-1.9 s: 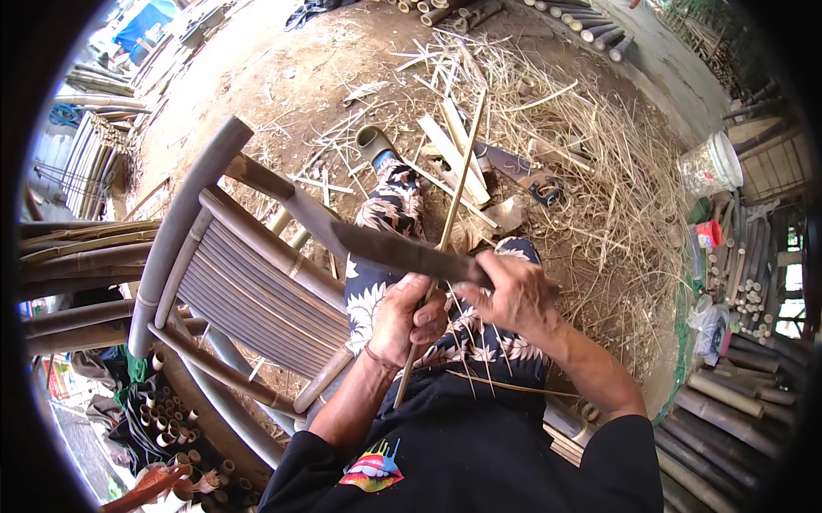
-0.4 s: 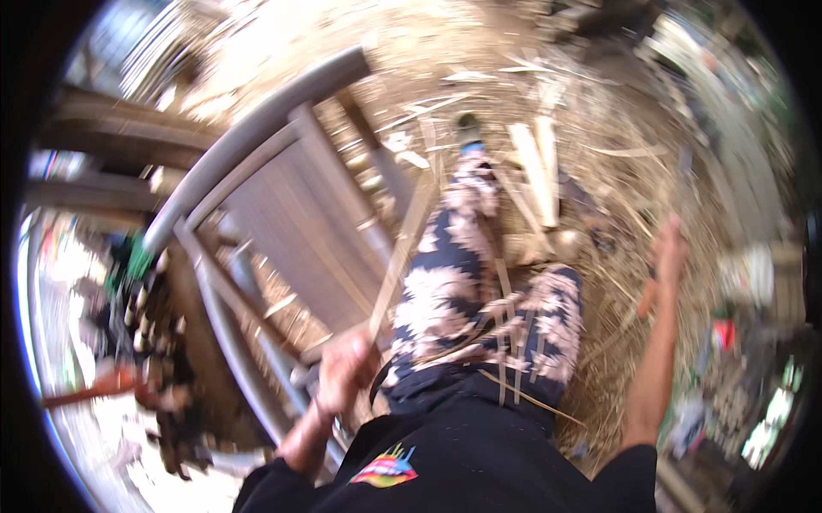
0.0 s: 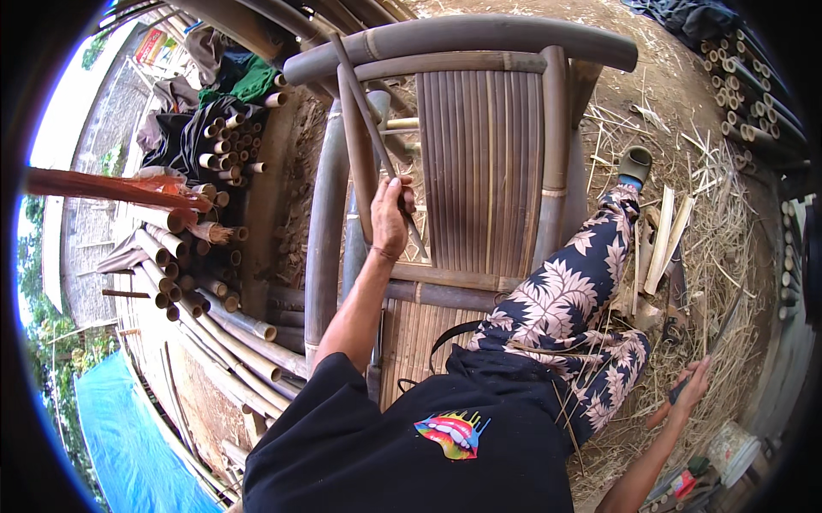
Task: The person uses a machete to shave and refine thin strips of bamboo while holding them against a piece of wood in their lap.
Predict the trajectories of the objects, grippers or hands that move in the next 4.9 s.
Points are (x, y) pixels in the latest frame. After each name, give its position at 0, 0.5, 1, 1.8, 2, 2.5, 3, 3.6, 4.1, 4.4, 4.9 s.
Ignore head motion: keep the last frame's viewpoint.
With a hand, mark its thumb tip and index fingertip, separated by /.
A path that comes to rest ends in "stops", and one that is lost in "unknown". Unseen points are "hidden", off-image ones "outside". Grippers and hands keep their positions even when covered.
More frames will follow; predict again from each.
machete with wooden handle: (710, 353) (709, 371) (671, 413) (698, 351) (704, 332) (683, 339) (702, 356) (749, 383) (687, 343) (719, 339) (675, 352)
thin bamboo strip: (639, 259) (639, 259) (639, 259) (646, 248) (689, 261) (691, 314) (692, 333) (673, 366) (673, 345) (648, 365) (683, 335)
left hand: (392, 179)/(408, 180) (417, 204)/(409, 202) (659, 262)/(657, 267) (643, 258)/(641, 263) (684, 280)/(675, 276) (670, 338)/(669, 329) (679, 348)/(681, 339) (634, 383)/(631, 374) (670, 350)/(675, 347) (634, 369)/(637, 369) (676, 350)/(674, 346)
right hand: (709, 358)/(692, 369) (709, 376)/(691, 381) (671, 417)/(654, 416) (653, 403)/(644, 406) (695, 354)/(692, 358) (680, 353)/(677, 364) (690, 388)/(676, 389) (742, 397)/(719, 400) (679, 369)/(674, 374) (706, 367)/(692, 373) (671, 376)/(664, 379)

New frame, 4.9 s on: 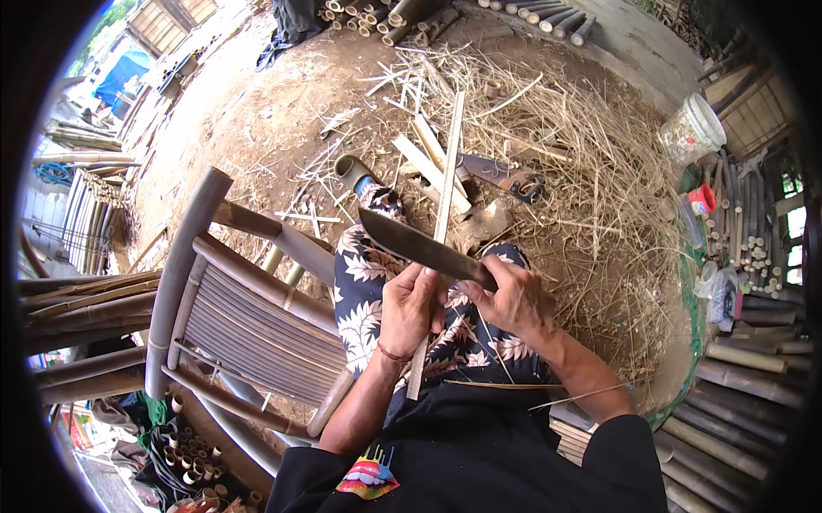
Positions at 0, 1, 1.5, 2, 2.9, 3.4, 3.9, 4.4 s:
machete with wooden handle: (450, 262) (496, 200) (450, 260) (527, 170) (510, 177) (491, 197) (481, 214) (487, 211)
thin bamboo strip: (438, 244) (449, 292) (430, 256) (443, 305) (457, 279) (429, 255) (447, 281) (429, 261)
left hand: (433, 269)/(446, 258) (445, 266)/(453, 240) (427, 288)/(433, 275) (423, 357)/(428, 335) (438, 331)/(446, 307) (413, 285)/(432, 265) (421, 320)/(444, 300) (418, 298)/(432, 283)
right hand: (462, 283)/(488, 274) (475, 209)/(473, 216) (464, 281)/(493, 271) (540, 181)/(555, 209) (523, 206)/(538, 222) (510, 224)/(529, 236) (500, 240)/(521, 235) (502, 237)/(521, 247)

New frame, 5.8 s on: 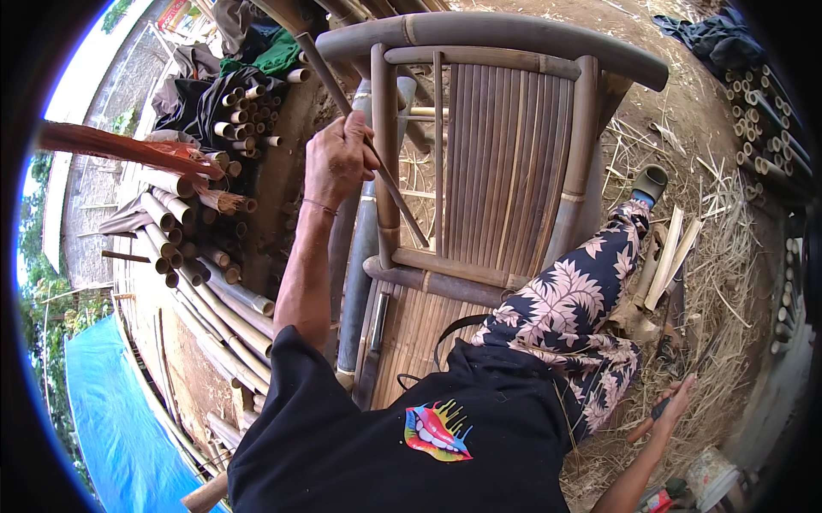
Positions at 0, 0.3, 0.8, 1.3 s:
machete with wooden handle: (696, 369) (697, 372) (685, 399) (620, 431)
thin bamboo strip: (365, 144) (390, 148) hidden hidden
left hand: (359, 110)/(372, 136) (391, 120)/(394, 152) (427, 126)/(397, 124) (674, 271)/(669, 264)
right hand: (693, 375)/(674, 388) (696, 377)/(676, 391) (684, 400)/(664, 409) (621, 432)/(615, 425)

